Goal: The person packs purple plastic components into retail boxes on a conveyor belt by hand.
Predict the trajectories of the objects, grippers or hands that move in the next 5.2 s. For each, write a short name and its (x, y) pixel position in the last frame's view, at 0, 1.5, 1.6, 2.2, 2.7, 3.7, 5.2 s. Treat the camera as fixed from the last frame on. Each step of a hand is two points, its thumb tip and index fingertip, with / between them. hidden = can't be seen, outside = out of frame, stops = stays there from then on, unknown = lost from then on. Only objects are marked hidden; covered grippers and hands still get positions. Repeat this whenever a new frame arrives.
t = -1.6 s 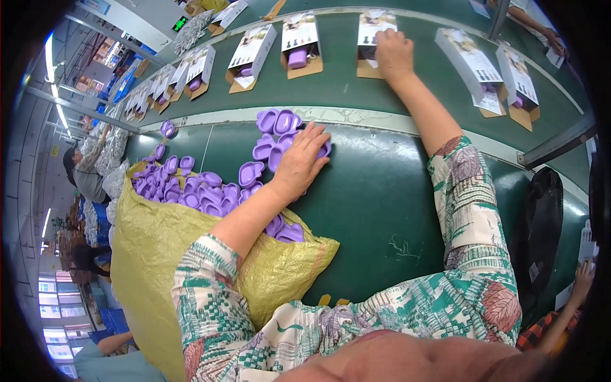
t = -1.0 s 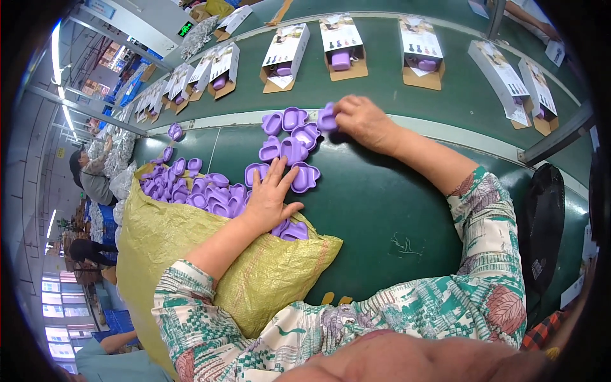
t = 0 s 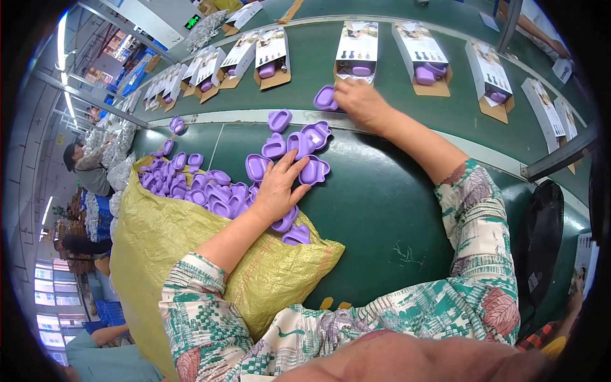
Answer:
purple plastic shell: (280, 120) (279, 122) (279, 123) (346, 89) (397, 69) (397, 69) hidden
purple plastic shell: (317, 135) (317, 135) (317, 135) (322, 133) (352, 124) hidden hidden
purple plastic shell: (300, 144) (300, 144) (300, 144) (314, 132) (327, 112) (329, 107) hidden
purple plastic shell: (314, 170) (314, 170) (314, 170) (330, 154) (328, 169) stops
purple plastic shell: (274, 147) (274, 147) (274, 147) (274, 147) (274, 147) (274, 147) (320, 121)
purple plastic shell: (258, 167) (258, 167) (258, 167) (258, 167) (271, 159) (293, 148) (321, 141)
left hand: (307, 189)/(307, 159) (309, 186)/(309, 158) (310, 186)/(309, 158) (322, 168)/(325, 143) (310, 168)/(307, 143) (310, 180)/(311, 158) (321, 148)/(318, 123)
right hand: (342, 104)/(339, 100) (296, 120)/(291, 117) (296, 120)/(291, 118) (360, 59)/(358, 55) (349, 133)/(347, 126) (333, 112)/(333, 106) (363, 139)/(365, 125)

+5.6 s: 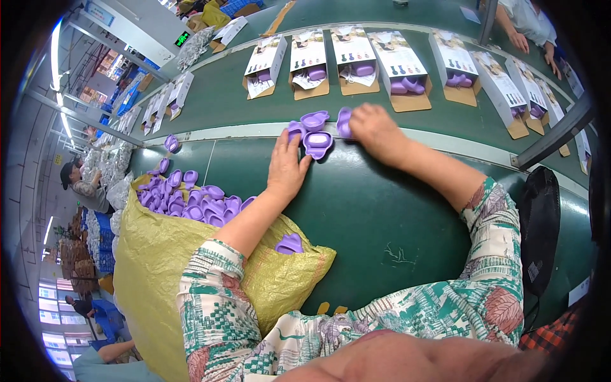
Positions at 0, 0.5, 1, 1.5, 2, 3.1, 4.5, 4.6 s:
purple plastic shell: (346, 122) (395, 68) (395, 68) (395, 68) (395, 68) hidden hidden hidden
purple plastic shell: (314, 121) (349, 116) (373, 72) (420, 75) (420, 75) hidden hidden hidden
purple plastic shell: (318, 144) (338, 139) (338, 139) (333, 139) (389, 69) hidden hidden hidden
purple plastic shell: (296, 131) (313, 125) (316, 123) (316, 123) (316, 123) (320, 121) (361, 69) (367, 69)
left hand: (305, 157)/(295, 135) (322, 151)/(314, 126) (321, 150)/(316, 126) (320, 149)/(315, 126) (322, 150)/(315, 126) (184, 175)/(172, 176) (308, 228)/(294, 183) (313, 229)/(303, 184)
right hand: (358, 133)/(354, 128) (360, 112)/(359, 104) (382, 76)/(379, 74) (348, 145)/(346, 137) (394, 64)/(392, 61) (326, 143)/(315, 137) (368, 70)/(365, 67) (371, 67)/(368, 64)

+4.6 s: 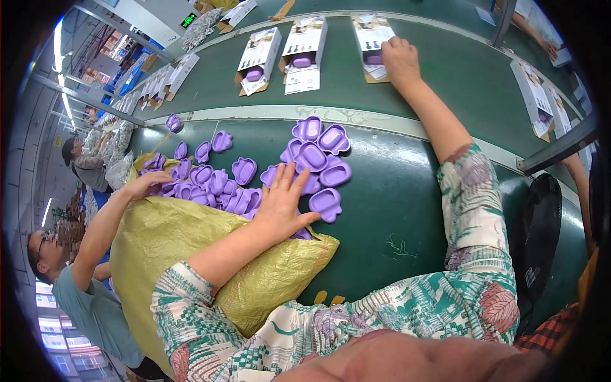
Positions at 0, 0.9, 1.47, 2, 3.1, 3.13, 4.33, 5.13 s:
purple plastic shell: (376, 58) (441, 71) (441, 71) hidden hidden hidden hidden hidden
purple plastic shell: (333, 139) (360, 86) (401, 65) (401, 65) hidden hidden hidden hidden
purple plastic shell: (334, 173) (334, 173) (333, 164) (380, 71) hidden hidden hidden hidden
purple plastic shell: (308, 130) (308, 130) (308, 130) (308, 130) (309, 128) (311, 127) (307, 116) (374, 58)
left hand: (312, 217)/(304, 170) (311, 213)/(304, 169) (312, 211)/(305, 168) (310, 213)/(305, 169) (250, 134)/(236, 124) (255, 136)/(242, 126) (219, 141)/(216, 142) (265, 151)/(256, 137)
right hand: (380, 57)/(377, 54) (369, 97)/(365, 94) (354, 174)/(350, 163) (381, 71)/(378, 66) (326, 133)/(328, 129) (328, 132)/(330, 128) (327, 126)/(328, 119) (380, 66)/(376, 61)

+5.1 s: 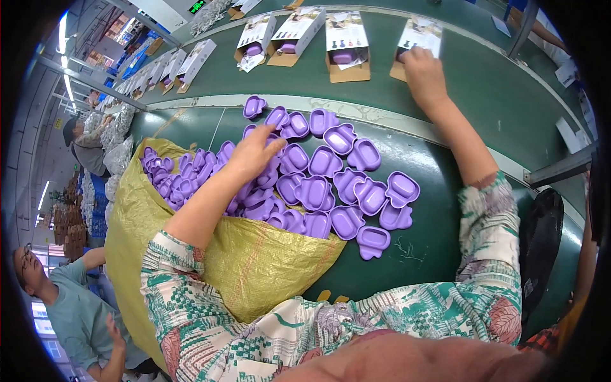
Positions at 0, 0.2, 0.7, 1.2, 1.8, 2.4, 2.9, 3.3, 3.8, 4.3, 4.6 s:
purple plastic shell: (406, 57) (432, 67) (432, 67) (432, 67) (432, 67) hidden hidden hidden hidden hidden hidden
purple plastic shell: (364, 155) (363, 153) (390, 94) (440, 76) (440, 76) hidden hidden hidden hidden hidden hidden
purple plastic shell: (324, 121) (324, 121) (324, 121) (340, 113) (410, 55) (501, 97) (501, 97) (501, 97) hidden hidden hidden
purple plastic shell: (402, 189) (402, 189) (402, 189) (402, 189) (402, 189) (401, 183) (428, 46) (453, 66) (486, 75) hidden hidden
purple plastic shell: (340, 138) (340, 138) (340, 138) (340, 138) (340, 138) (340, 138) (340, 138) (340, 138) (340, 138) (386, 67) hidden
purple plastic shell: (277, 119) (302, 113) stops
purple plastic shell: (254, 107) (252, 105) (280, 105) (283, 102) stops
left hand: (282, 142)/(272, 125) (250, 111)/(236, 100) (293, 117)/(279, 98) (297, 117)/(282, 96) (300, 118)/(286, 96) unknown
right hand: (409, 66)/(406, 60) (381, 160)/(370, 155) (399, 107)/(399, 98) (356, 120)/(346, 115) (410, 54)/(410, 49) (415, 192)/(414, 184) (432, 54)/(429, 50) (455, 70)/(454, 68) (383, 113)/(369, 104) (398, 84)/(394, 79) (355, 110)/(346, 101)

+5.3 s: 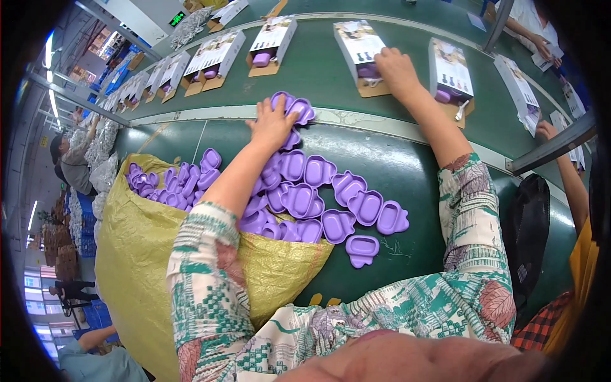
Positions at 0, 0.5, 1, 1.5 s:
purple plastic shell: (376, 69) (431, 80) (431, 80) hidden
purple plastic shell: (302, 111) (312, 109) (314, 72) (347, 50)
purple plastic shell: (282, 102) (293, 100) (293, 100) (317, 98)
purple plastic shell: (392, 218) (392, 218) (341, 166) hidden
purple plastic shell: (367, 207) (367, 207) (315, 159) hidden
left hand: (297, 115)/(281, 96) (328, 183)/(333, 146) (336, 223)/(350, 190) unknown
right hand: (379, 70)/(375, 67) (325, 120)/(323, 115) (326, 81)/(325, 77) (334, 101)/(330, 95)

